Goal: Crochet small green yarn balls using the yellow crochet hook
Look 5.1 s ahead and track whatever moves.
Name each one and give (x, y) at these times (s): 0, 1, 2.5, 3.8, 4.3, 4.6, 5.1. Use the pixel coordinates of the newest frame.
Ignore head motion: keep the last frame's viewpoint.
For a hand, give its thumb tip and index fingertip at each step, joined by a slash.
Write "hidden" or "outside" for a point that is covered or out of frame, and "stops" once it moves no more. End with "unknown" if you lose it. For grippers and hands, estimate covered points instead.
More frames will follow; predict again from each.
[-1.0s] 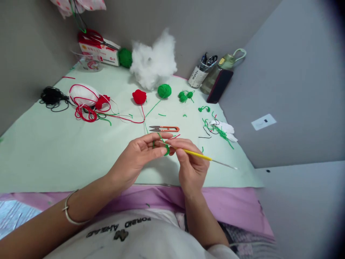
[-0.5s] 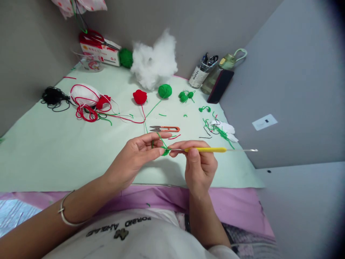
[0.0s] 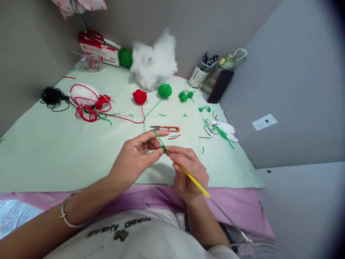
yellow crochet hook: (198, 186) (205, 157) (205, 152) (203, 145) (204, 161) (185, 190) (215, 164)
left hand: (166, 150)/(170, 136) (164, 145)/(166, 132) (165, 148)/(168, 137) (169, 150)/(176, 139) (169, 146)/(170, 132) (169, 143)/(175, 135) (167, 145)/(173, 133)
right hand: (175, 163)/(167, 158) (188, 151)/(180, 150) (188, 148)/(179, 147) (195, 142)/(187, 144) (180, 151)/(170, 146) (169, 158)/(166, 153) (188, 150)/(180, 148)

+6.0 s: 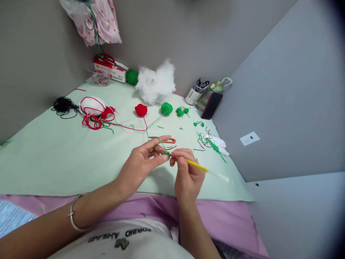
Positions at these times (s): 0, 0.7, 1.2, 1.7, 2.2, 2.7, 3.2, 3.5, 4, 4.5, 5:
yellow crochet hook: (196, 165) (191, 163) (197, 158) (183, 190) (170, 191) (193, 167) (190, 162) (194, 157) (181, 183) (189, 168) (193, 163)
small green crochet piece: (167, 155) (163, 155) (161, 157) (160, 155) (163, 155) (164, 156) (164, 155) (163, 158) (162, 155) (165, 157) (165, 157)
left hand: (171, 155)/(172, 138) (168, 156)/(169, 141) (164, 155)/(167, 144) (162, 152)/(164, 137) (166, 153)/(169, 143) (168, 157)/(170, 143) (167, 156)/(170, 144) (165, 156)/(168, 145) (166, 155)/(167, 142) (168, 157)/(171, 145) (167, 156)/(170, 146)
right hand: (178, 156)/(171, 154) (175, 155)/(169, 153) (185, 155)/(176, 156) (169, 169)/(161, 162) (166, 166)/(159, 161) (173, 158)/(166, 156) (176, 156)/(169, 155) (182, 154)/(174, 155) (166, 165)/(160, 158) (173, 158)/(166, 155) (178, 157)/(171, 156)

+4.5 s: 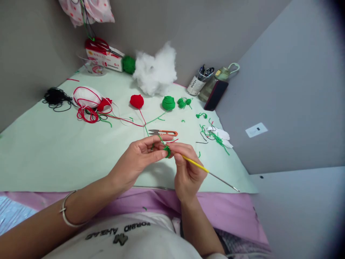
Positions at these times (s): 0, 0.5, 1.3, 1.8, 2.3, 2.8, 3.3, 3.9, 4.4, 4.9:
yellow crochet hook: (196, 164) (200, 159) (198, 179) (199, 162) (207, 159) (203, 152) (179, 185) (182, 177) (196, 161) (199, 149)
right hand: (177, 152)/(169, 149) (182, 151)/(175, 150) (176, 163)/(167, 157) (182, 154)/(173, 151) (189, 152)/(182, 150) (190, 149)/(181, 151) (168, 160)/(161, 153) (170, 157)/(165, 150) (177, 151)/(169, 149) (191, 146)/(183, 149)

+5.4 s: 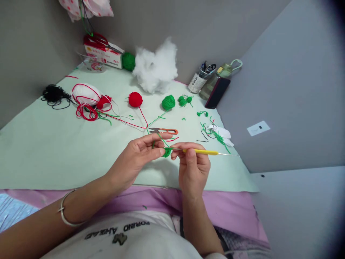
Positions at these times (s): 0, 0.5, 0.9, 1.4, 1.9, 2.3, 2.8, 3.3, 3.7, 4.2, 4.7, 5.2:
yellow crochet hook: (203, 152) (204, 180) (184, 185) (198, 162) (198, 160) (203, 156) (203, 159) (207, 172) (206, 164) (192, 167) (203, 152) (211, 167)
right hand: (189, 148)/(181, 148) (181, 165)/(174, 157) (168, 160)/(164, 152) (177, 152)/(170, 147) (180, 151)/(171, 149) (186, 149)/(178, 148) (184, 150)/(177, 149) (184, 160)/(174, 155) (185, 154)/(176, 150) (178, 154)/(172, 149) (188, 148)/(179, 148) (187, 159)/(177, 156)

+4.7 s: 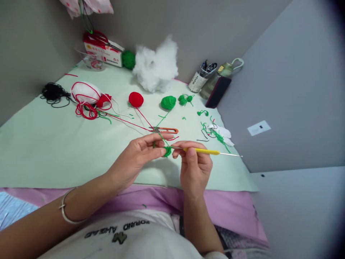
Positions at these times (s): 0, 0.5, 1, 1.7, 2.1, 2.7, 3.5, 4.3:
yellow crochet hook: (204, 151) (213, 167) (212, 173) (181, 182) (199, 165) (199, 159) (202, 177) (207, 163)
left hand: (169, 149)/(173, 137) (168, 148)/(174, 136) (171, 149)/(172, 144) (170, 147)/(175, 137) (173, 151)/(177, 136) (172, 150)/(175, 137) (168, 149)/(172, 139) (165, 144)/(169, 131)
right hand: (189, 148)/(179, 147) (188, 158)/(178, 155) (186, 160)/(178, 155) (172, 158)/(165, 153) (180, 152)/(172, 149) (182, 151)/(174, 148) (180, 161)/(171, 156) (188, 154)/(180, 152)

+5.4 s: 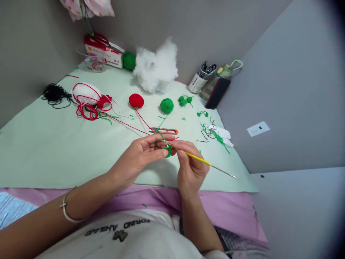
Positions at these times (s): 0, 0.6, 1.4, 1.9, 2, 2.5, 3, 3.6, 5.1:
yellow crochet hook: (197, 158) (206, 171) (190, 168) (197, 159) (202, 157) (208, 164) (194, 174) (192, 165) (209, 161)
left hand: (171, 152)/(175, 139) (167, 149)/(173, 138) (173, 150)/(174, 135) (172, 151)/(175, 138) (171, 151)/(175, 137) (166, 148)/(173, 139) stops
right hand: (180, 149)/(173, 147) (184, 160)/(176, 153) (174, 154)/(167, 148) (180, 150)/(172, 148) (184, 149)/(177, 147) (188, 157)/(179, 153) (176, 158)/(170, 151) (177, 154)/(172, 148) (190, 153)/(180, 150)

